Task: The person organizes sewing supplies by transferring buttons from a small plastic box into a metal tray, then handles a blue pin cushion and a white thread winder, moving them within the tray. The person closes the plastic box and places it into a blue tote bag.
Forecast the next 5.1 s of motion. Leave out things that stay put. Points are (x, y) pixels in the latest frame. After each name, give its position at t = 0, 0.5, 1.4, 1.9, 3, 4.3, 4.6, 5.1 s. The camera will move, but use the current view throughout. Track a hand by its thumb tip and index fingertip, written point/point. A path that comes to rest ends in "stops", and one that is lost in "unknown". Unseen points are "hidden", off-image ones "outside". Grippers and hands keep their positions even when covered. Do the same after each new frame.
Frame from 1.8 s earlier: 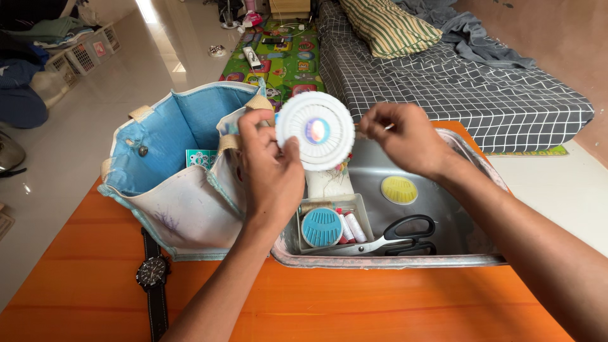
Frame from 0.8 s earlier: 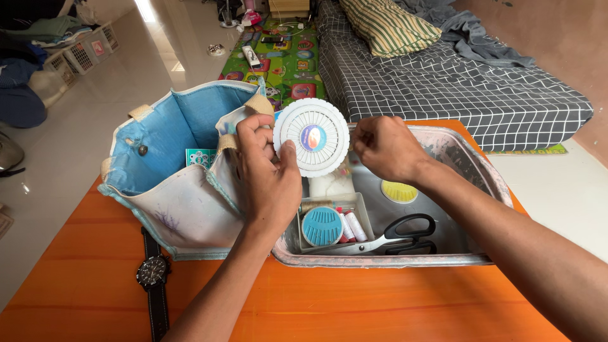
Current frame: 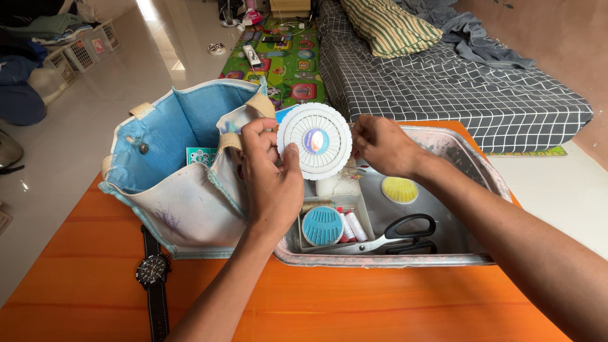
gold leaf-head pin: hidden hidden hidden (378, 121) (363, 129) (358, 131) stops
left hand: (294, 148)/(275, 121) (294, 148)/(276, 123) (294, 148)/(277, 124) (292, 150)/(277, 126) (297, 153)/(283, 125) (301, 157)/(287, 127) (298, 153)/(282, 124) (294, 152)/(273, 122)
right hand: (353, 136)/(352, 142) (354, 142)/(355, 145) (363, 140)/(367, 147) (384, 107)/(380, 111) (372, 125)/(370, 127) (363, 129)/(360, 139) (377, 120)/(362, 128) (351, 158)/(347, 162)

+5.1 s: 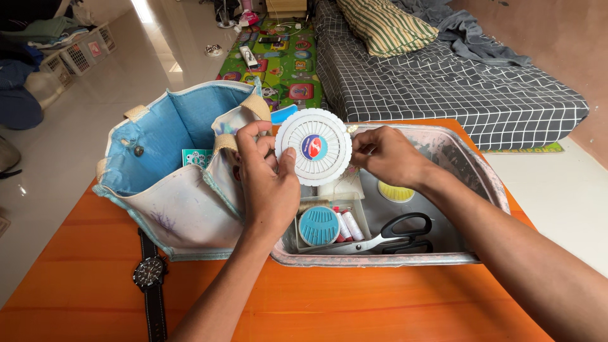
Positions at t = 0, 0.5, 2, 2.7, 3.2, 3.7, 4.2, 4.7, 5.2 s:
left hand: (292, 152)/(270, 123) (292, 152)/(271, 123) (298, 155)/(279, 127) (299, 155)/(278, 126) (300, 155)/(277, 127) (308, 160)/(281, 128) (300, 154)/(277, 127) stops
right hand: (350, 158)/(346, 162) (353, 145)/(348, 149) (364, 119)/(352, 130) (356, 125)/(348, 135) (352, 132)/(344, 139) (359, 123)/(348, 137) (374, 153)/(368, 158) (371, 159)/(364, 162) (361, 156)/(359, 162)

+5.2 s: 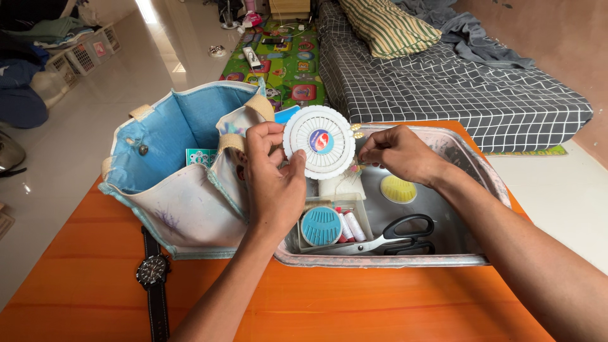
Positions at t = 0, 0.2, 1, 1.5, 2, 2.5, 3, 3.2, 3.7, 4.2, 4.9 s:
white round pin wheel: (319, 142) (319, 143) (319, 144) (321, 144) (320, 144) (321, 145) (322, 147) (323, 149) (325, 150) stops
gold leaf-head pin: (359, 135) (359, 136) (358, 137) (360, 137) (359, 137) (362, 139) (364, 143) (364, 145) (366, 148) stops
gold leaf-head pin: (356, 126) (356, 128) (355, 129) (357, 129) (356, 130) (360, 130) (363, 135) (363, 137) (364, 140) hidden hidden
right hand: (363, 156)/(361, 162) (364, 155)/(362, 160) (359, 155)/(362, 165) (370, 150)/(365, 159) (366, 150)/(364, 161) (383, 116)/(381, 124) (378, 113)/(373, 124) (377, 114)/(373, 126) (366, 126)/(363, 136) (356, 130)/(352, 142) (361, 128)/(364, 140)

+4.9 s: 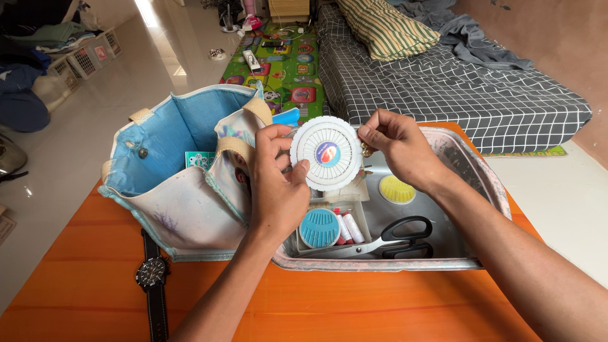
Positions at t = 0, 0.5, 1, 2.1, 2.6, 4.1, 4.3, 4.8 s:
white round pin wheel: (327, 153) (325, 151) (334, 148) (317, 141) (320, 148) (325, 154) stops
gold leaf-head pin: (367, 153) (361, 136) (353, 116) (350, 134) (358, 148) (365, 158) stops
gold leaf-head pin: hidden hidden (359, 120) (350, 128) (358, 139) (365, 150) stops
red leaf-head pin: hidden (360, 138) hidden (351, 119) (356, 131) (363, 141) stops
pale blue leaf-head pin: hidden hidden hidden hidden hidden (380, 121) (375, 124) (368, 131)
left hand: (306, 167)/(288, 129) (306, 163)/(298, 130) (312, 175)/(317, 176) (302, 157)/(290, 137) (304, 158)/(279, 129) (305, 162)/(282, 130) stops
right hand: (361, 129)/(363, 141) (362, 130)/(361, 139) (373, 126)/(368, 135) (375, 160)/(369, 159) (372, 158)/(366, 161) (397, 108)/(391, 114) (387, 113)/(380, 119) (372, 120)/(368, 130)

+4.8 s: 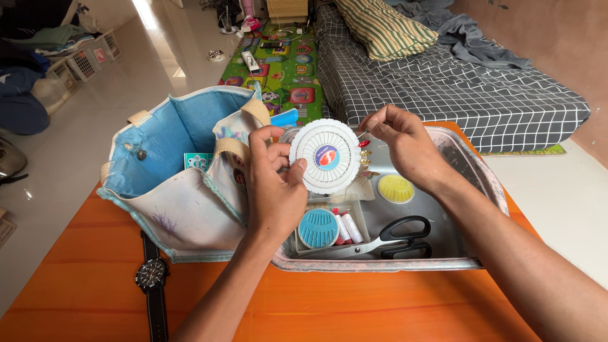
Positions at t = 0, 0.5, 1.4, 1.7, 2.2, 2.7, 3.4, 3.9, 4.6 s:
white round pin wheel: (325, 156) (326, 155) (327, 157) (326, 157) (326, 155) (315, 144) stops
gold leaf-head pin: (365, 161) (366, 159) (367, 160) (367, 160) (365, 157) (355, 140) stops
gold leaf-head pin: (366, 153) (367, 151) (367, 152) (367, 151) (366, 148) (353, 133) stops
red leaf-head pin: (364, 143) (364, 141) (364, 142) (364, 143) (363, 139) (349, 123) stops
pale blue leaf-head pin: (366, 131) (365, 133) hidden hidden (360, 132) (344, 117) stops
left hand: (304, 164)/(283, 132) (305, 165)/(284, 132) (306, 166)/(286, 133) (306, 167)/(286, 132) (304, 165)/(281, 127) (297, 157)/(269, 131) stops
right hand: (369, 120)/(366, 130) (369, 122)/(364, 133) (363, 129)/(359, 137) (363, 130)/(362, 139) (379, 114)/(363, 116) (363, 165)/(357, 164) (357, 159)/(358, 150) (357, 156)/(362, 148) (355, 155)/(361, 146)

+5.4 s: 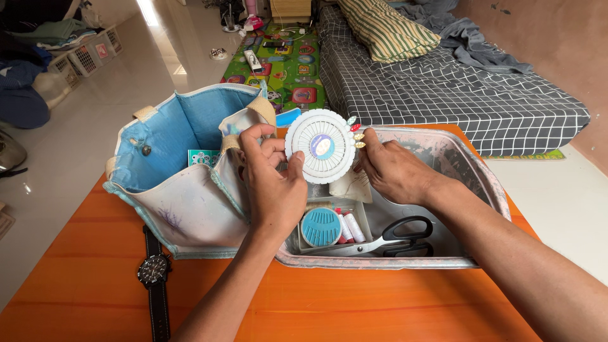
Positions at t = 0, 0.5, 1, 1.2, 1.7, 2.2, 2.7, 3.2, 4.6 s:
white round pin wheel: (320, 146) (320, 146) (319, 146) (319, 146) (319, 146) (321, 150) (324, 155) stops
gold leaf-head pin: (360, 144) (360, 144) (358, 144) (359, 144) (358, 145) (361, 156) (364, 164) (366, 165) (368, 167)
gold leaf-head pin: (359, 136) (359, 136) (357, 135) (358, 136) (357, 136) (361, 147) (365, 156) (367, 157) (369, 159)
red leaf-head pin: (355, 127) (355, 127) (354, 126) (354, 127) (354, 128) (359, 139) (365, 147) stops
pale blue leaf-head pin: (351, 120) (351, 120) (350, 119) (350, 119) (350, 121) (357, 131) (363, 139) stops
thin sewing pin: hidden hidden hidden hidden hidden (393, 112) (373, 125) (367, 131) (363, 134)
right hand: (359, 155)/(366, 144) (359, 147)/(365, 127) (379, 177)/(377, 171) (380, 167)/(376, 166) (370, 150)/(371, 158) (406, 112)/(399, 115) (386, 117)/(382, 123) (375, 128)/(373, 133) (371, 128)/(368, 135)

